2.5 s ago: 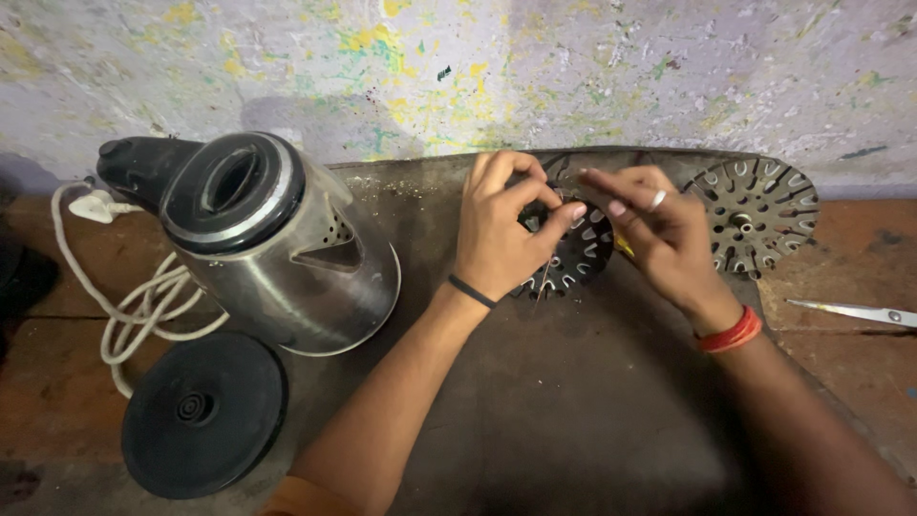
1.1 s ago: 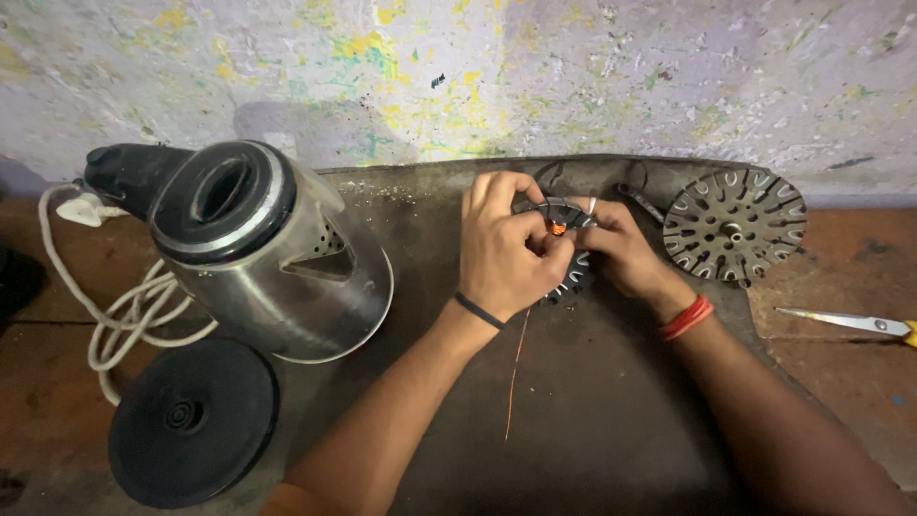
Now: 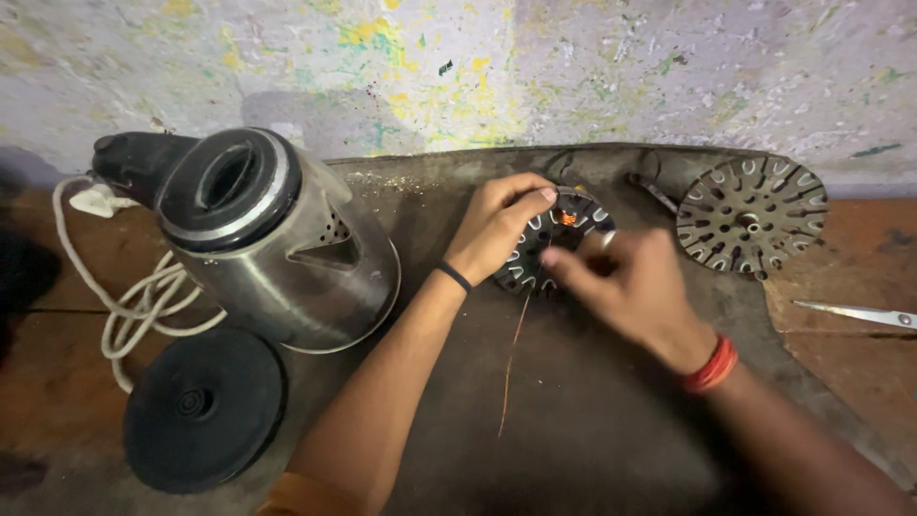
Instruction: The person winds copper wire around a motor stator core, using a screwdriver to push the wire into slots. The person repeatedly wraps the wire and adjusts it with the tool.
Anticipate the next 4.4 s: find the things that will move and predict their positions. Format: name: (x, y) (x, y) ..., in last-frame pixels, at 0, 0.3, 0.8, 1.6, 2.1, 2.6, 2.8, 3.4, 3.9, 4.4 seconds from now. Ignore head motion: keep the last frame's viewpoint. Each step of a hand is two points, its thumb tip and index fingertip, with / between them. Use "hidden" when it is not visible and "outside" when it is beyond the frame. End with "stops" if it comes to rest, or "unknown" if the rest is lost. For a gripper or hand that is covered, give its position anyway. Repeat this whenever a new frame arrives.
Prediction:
thin copper wire: (513, 351) (527, 361) (533, 412) (542, 274) (539, 275) (513, 434) (508, 443) (525, 301) (530, 298) (534, 295)
left hand: (548, 193)/(555, 199) (549, 188)/(546, 201) (551, 180)/(540, 212) (550, 188)/(555, 200) (554, 188)/(570, 181) (566, 213)/(571, 187) (567, 220)/(570, 190) (567, 222)/(564, 191) (560, 219)/(556, 188) (553, 203)/(556, 192)
right hand: (555, 256)/(578, 267) (526, 308)/(534, 301) (531, 345)/(523, 338) (516, 335)/(521, 327) (509, 348)/(519, 340) (504, 361)/(518, 354) (500, 373)/(515, 365) (485, 419)/(517, 404) (525, 334)/(567, 336) (568, 253)/(559, 234)

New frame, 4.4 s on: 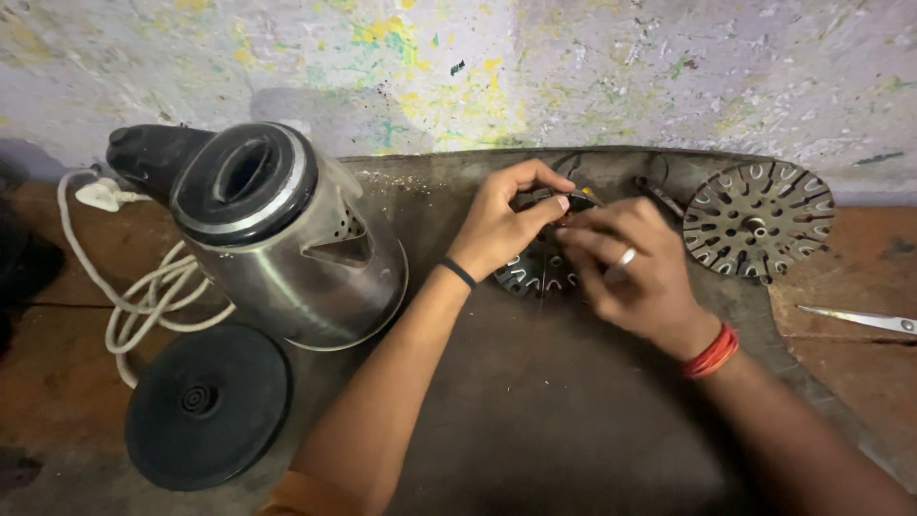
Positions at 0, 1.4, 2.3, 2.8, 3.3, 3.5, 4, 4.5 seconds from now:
thin copper wire: (543, 294) (547, 339) hidden hidden hidden hidden hidden (675, 235)
left hand: (562, 202)/(565, 191) (554, 191)/(571, 188) (552, 211)/(570, 190) (553, 204)/(574, 192) (553, 208)/(572, 194) (555, 209)/(573, 192) (560, 213)/(576, 190) (580, 225)/(577, 193)
right hand: (577, 252)/(569, 233) (590, 266)/(557, 240) (572, 261)/(580, 252) (579, 287)/(555, 270) (601, 300)/(630, 291) (552, 336)/(570, 332) (710, 208)/(671, 197) (665, 187)/(622, 186)

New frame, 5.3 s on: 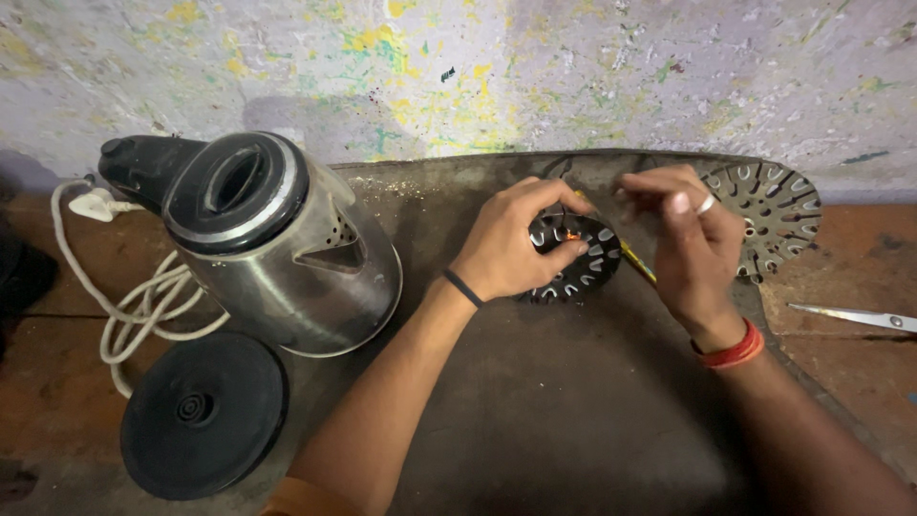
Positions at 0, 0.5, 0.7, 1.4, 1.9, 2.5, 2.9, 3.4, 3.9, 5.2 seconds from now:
black slotted motor stator core: (567, 258) (575, 259) (576, 262) (586, 266) (586, 267) (587, 266) (589, 267) (589, 265) (569, 254) (557, 245)
thin copper wire: (688, 265) (605, 302) (608, 299) (602, 313) (593, 312) (603, 309) (620, 316) (585, 316) (555, 313) (537, 290)
left hand: (582, 244)/(581, 211) (589, 254)/(596, 212) (591, 262)/(606, 224) (566, 266)/(630, 229) (565, 268)/(628, 230) (569, 268)/(612, 229) (583, 267)/(643, 222) (581, 262)/(617, 227) (556, 227)/(582, 200) (565, 211)/(551, 229)
right hand: (676, 195)/(631, 183) (627, 195)/(608, 190) (634, 192)/(618, 188) (621, 226)/(604, 225) (620, 226)/(599, 221) (620, 229)/(614, 217) (626, 218)/(628, 226) (619, 222)/(620, 212) (644, 197)/(660, 205) (526, 347)/(551, 344)

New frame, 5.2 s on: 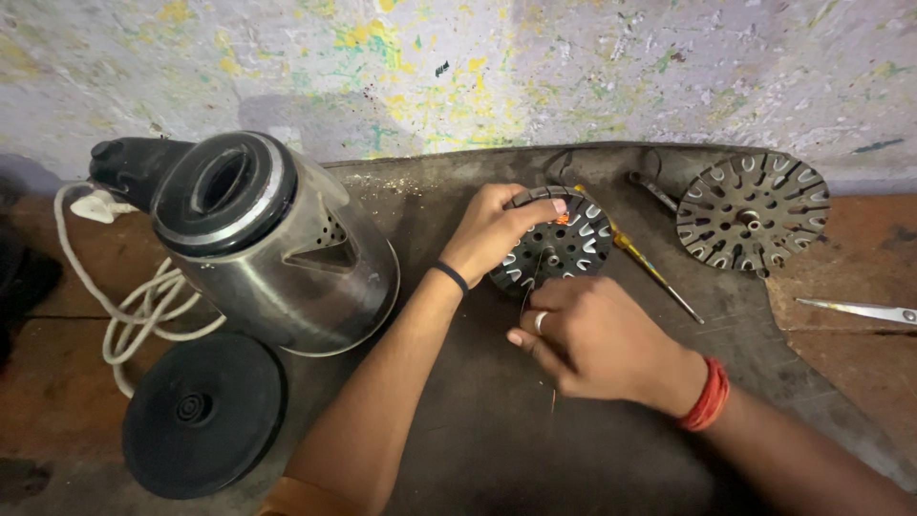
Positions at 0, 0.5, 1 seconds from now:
left hand: (559, 206)/(546, 224) (558, 204)/(555, 212) (555, 210)/(565, 188)
right hand: (519, 344)/(545, 341) (502, 377)/(501, 360) (512, 379)/(515, 364)

